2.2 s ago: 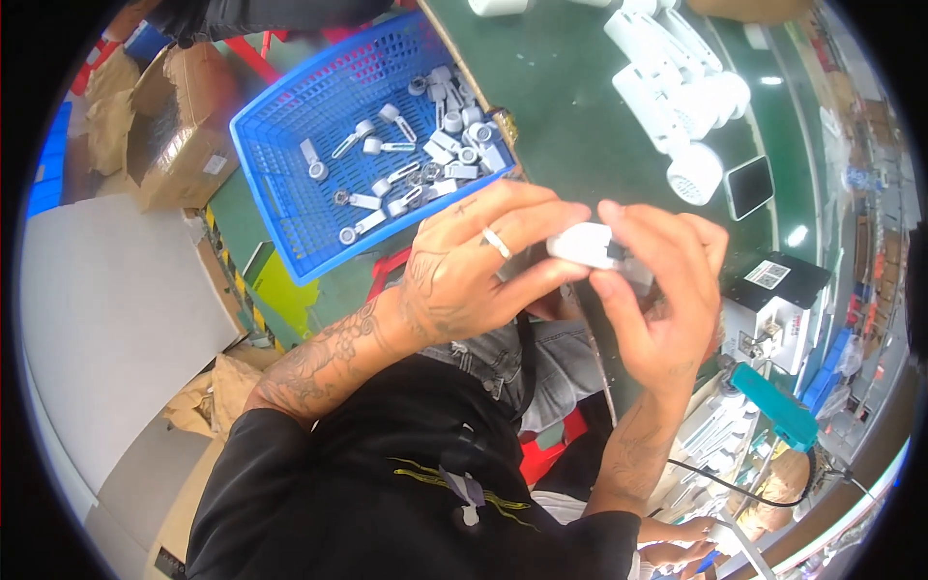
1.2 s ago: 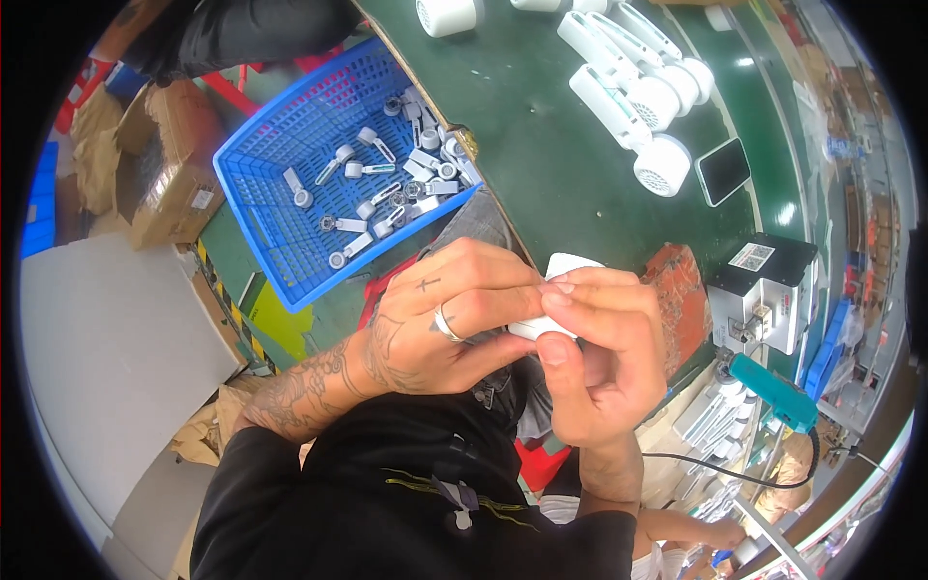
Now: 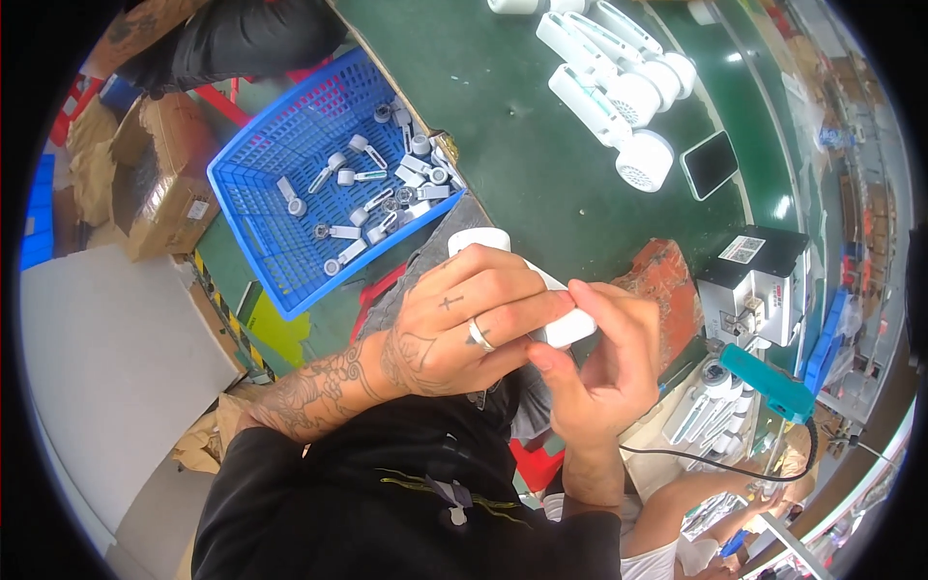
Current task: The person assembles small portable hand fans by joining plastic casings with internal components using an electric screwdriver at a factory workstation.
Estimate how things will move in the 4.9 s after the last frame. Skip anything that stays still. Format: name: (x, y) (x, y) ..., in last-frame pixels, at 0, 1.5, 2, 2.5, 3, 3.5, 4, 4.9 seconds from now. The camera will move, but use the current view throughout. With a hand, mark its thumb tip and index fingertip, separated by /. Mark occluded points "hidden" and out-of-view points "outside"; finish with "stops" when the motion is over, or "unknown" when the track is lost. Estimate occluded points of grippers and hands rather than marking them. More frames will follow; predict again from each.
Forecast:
white handheld fan: (529, 287) (575, 323) outside outside outside stops
white handheld fan: hidden hidden hidden hidden (719, 419) (703, 392) (716, 358) (694, 353)
teal electric screwdriver: (767, 383) (767, 383) (767, 383) (767, 383) (768, 382) (707, 507) (720, 484) (819, 378)
left hand: (531, 330)/(563, 292) (462, 298)/(488, 235) (320, 62)/(310, 43) outside (714, 332)/(741, 313) (674, 437)/(693, 405) (672, 351)/(705, 334) (682, 341)/(692, 328)
right hand: (519, 342)/(576, 286) (544, 347)/(573, 302) (570, 340)/(609, 298) (637, 445)/(652, 427) (746, 345)/(761, 343) (696, 475)/(713, 473) (700, 464)/(718, 450) (821, 367)/(802, 326)

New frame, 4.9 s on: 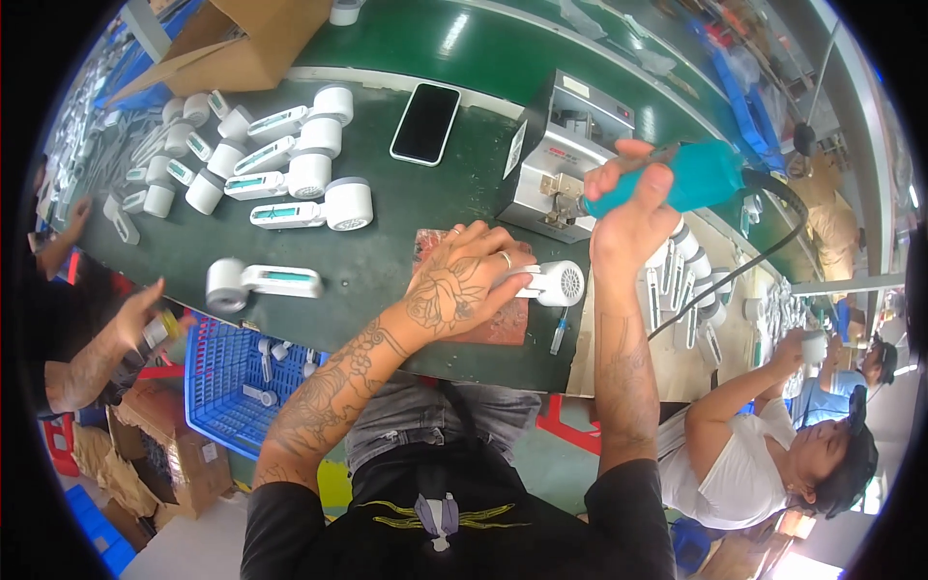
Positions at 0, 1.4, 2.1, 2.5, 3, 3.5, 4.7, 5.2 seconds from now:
white handheld fan: (539, 283) (528, 281) (539, 285) (532, 283) (538, 281) (528, 281) (136, 226) (134, 239)
white handheld fan: (261, 283) (261, 283) (261, 283) (261, 283) (261, 283) (261, 283) (261, 283) (327, 264)
teal electric screwdriver: (670, 180) (649, 240) (636, 226) (658, 187) (660, 250) (635, 264) (597, 242) (597, 242)
left hand: (522, 282)/(527, 261) (518, 281)/(519, 262) (524, 280)/(522, 265) (518, 280)/(519, 265) (521, 286)/(526, 258) (521, 289)/(521, 262) (136, 246)/(127, 213) (369, 319)/(363, 279)
right hand: (666, 163)/(619, 148) (651, 244)/(597, 203) (630, 221)/(587, 221) (658, 167)/(617, 152) (676, 253)/(610, 217) (632, 266)/(584, 243) (635, 300)/(655, 270) (561, 361)/(561, 336)

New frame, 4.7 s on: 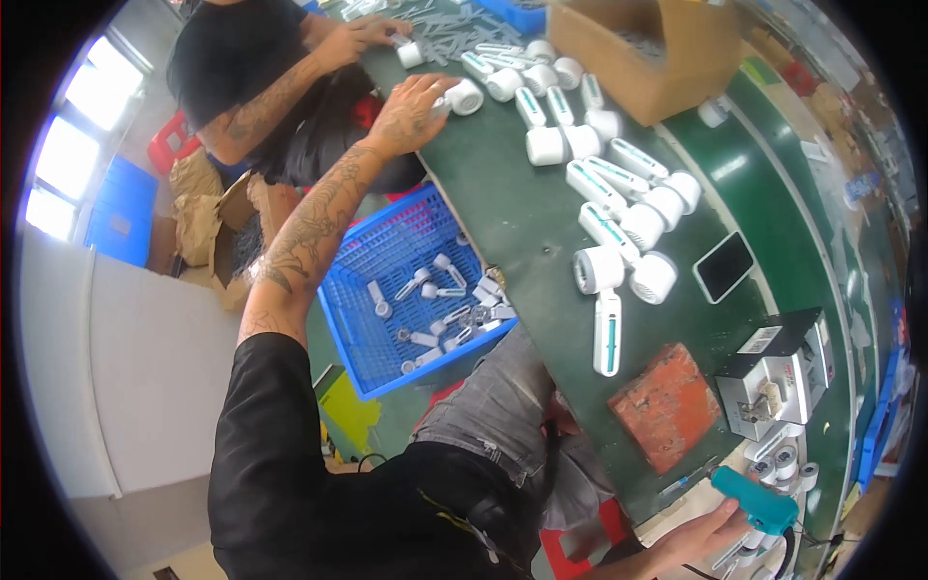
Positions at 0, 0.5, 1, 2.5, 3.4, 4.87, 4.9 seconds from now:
white handheld fan: (605, 304) (607, 301) (605, 314) (594, 325) (600, 328) (583, 336) (581, 336)
small blue-handled screwdriver: (682, 481) (682, 481) (682, 481) (684, 495) (604, 338) stops
left hand: (441, 113)/(459, 82) (592, 365)/(622, 338) (612, 374)/(627, 343) (584, 335)/(599, 306) (584, 334)/(600, 308) (571, 345)/(591, 320) (571, 345)/(591, 320)
right hand: (743, 502)/(762, 493) (688, 505)/(697, 489) (692, 501)/(703, 487) (673, 480)/(683, 474) (596, 375)/(609, 338) (635, 358)/(632, 349) (636, 355)/(633, 347)

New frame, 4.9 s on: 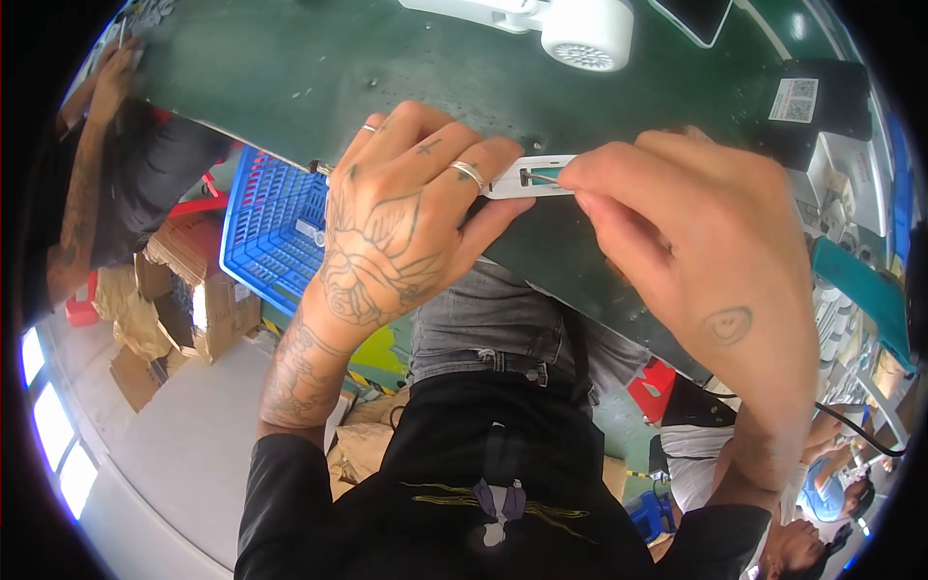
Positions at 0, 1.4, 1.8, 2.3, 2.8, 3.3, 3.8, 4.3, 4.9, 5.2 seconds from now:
white handheld fan: (508, 178) (477, 162) (482, 164) (475, 225) (495, 360) (513, 411) (472, 390) (208, 129) outside hidden
small blue-handled screwdriver: (548, 178) (553, 199) (538, 187) (715, 268) (684, 278) (689, 277) (683, 255) (569, 359) (767, 361) (765, 374)
left hand: (499, 203)/(507, 150) (522, 190)/(523, 137) (513, 189)/(516, 137) (489, 214)/(489, 163) (480, 262)/(505, 214) (468, 278)/(519, 239) (457, 242)/(516, 177) (326, 163)/(296, 123) (196, 0)/outside (670, 195)/(702, 134)
right hand: (624, 189)/(610, 177) (600, 264)/(581, 207) (572, 254)/(558, 193) (644, 219)/(681, 156) (603, 276)/(623, 215) (639, 313)/(610, 240) (649, 280)/(618, 214) (540, 335)/(565, 251) (713, 354)/(740, 329) (803, 281)/(842, 278)

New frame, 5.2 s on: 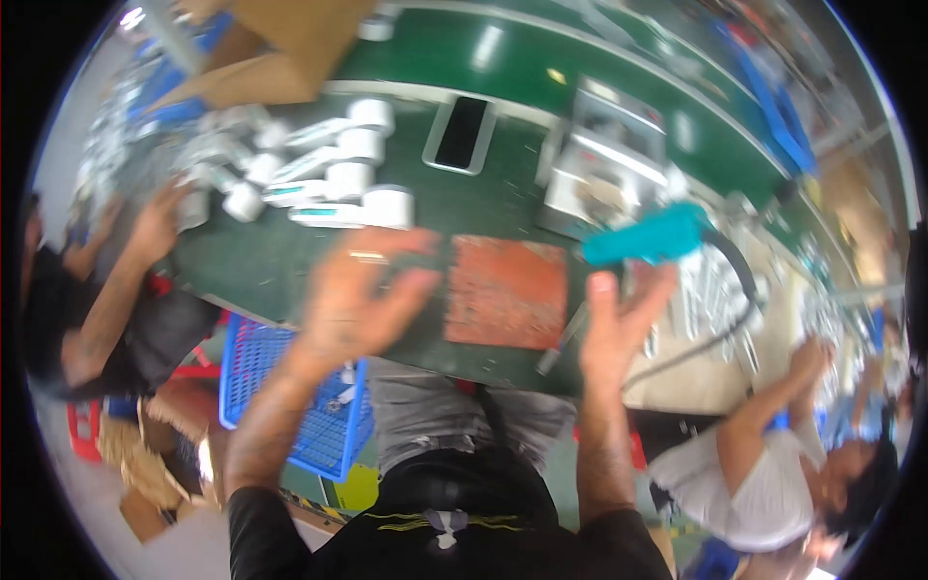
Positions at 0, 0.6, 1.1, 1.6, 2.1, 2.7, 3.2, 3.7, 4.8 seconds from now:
white handheld fan: (648, 297) (645, 283) (645, 321) (584, 298) (579, 280) (573, 282) (572, 281) (577, 280) (568, 288)
teal electric screwdriver: (645, 238) (735, 388) (722, 402) (725, 294) (675, 177) (653, 208) (641, 199) (681, 172) (653, 260)
left hand: (426, 278)/(426, 241) (665, 321)/(626, 305) (628, 335)/(628, 305) (561, 291)/(564, 269) (563, 296)/(569, 258) (563, 297)/(567, 256) (564, 296)/(569, 255) (552, 287)/(567, 259) (552, 299)/(558, 274)
right hand: (598, 274)/(661, 245) (713, 382)/(735, 348) (730, 404)/(717, 348) (768, 311)/(695, 234) (672, 162)/(645, 161) (658, 207)/(622, 197) (651, 199)/(612, 204) (679, 154)/(646, 157) (671, 260)/(629, 248)

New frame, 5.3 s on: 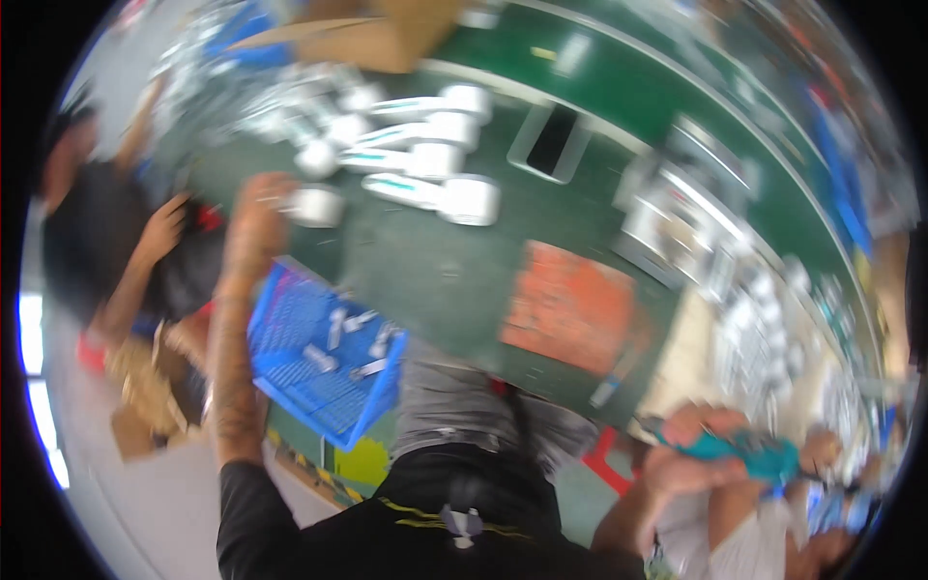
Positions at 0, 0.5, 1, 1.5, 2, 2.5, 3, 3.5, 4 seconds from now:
white handheld fan: hidden (730, 335) (713, 329) (643, 316) (630, 318) stops
teal electric screwdriver: (729, 448) (724, 476) (730, 455) (783, 359) (751, 232) (735, 281) (727, 275) (753, 237) (735, 313)
left hand: (278, 210)/(291, 188) (709, 392)/(721, 358) (684, 335)/(704, 304) (618, 322)/(623, 295) (615, 335)/(625, 299) (615, 334)/(621, 297) (615, 336)/(611, 298) (610, 316)/(621, 298) (609, 319)/(621, 297)
right hand: (739, 474)/(714, 416) (716, 496)/(694, 436) (720, 477)/(700, 414) (809, 381)/(766, 291) (742, 213)/(713, 202) (732, 274)/(695, 248) (724, 270)/(687, 258) (742, 215)/(714, 205) (733, 316)/(693, 278)

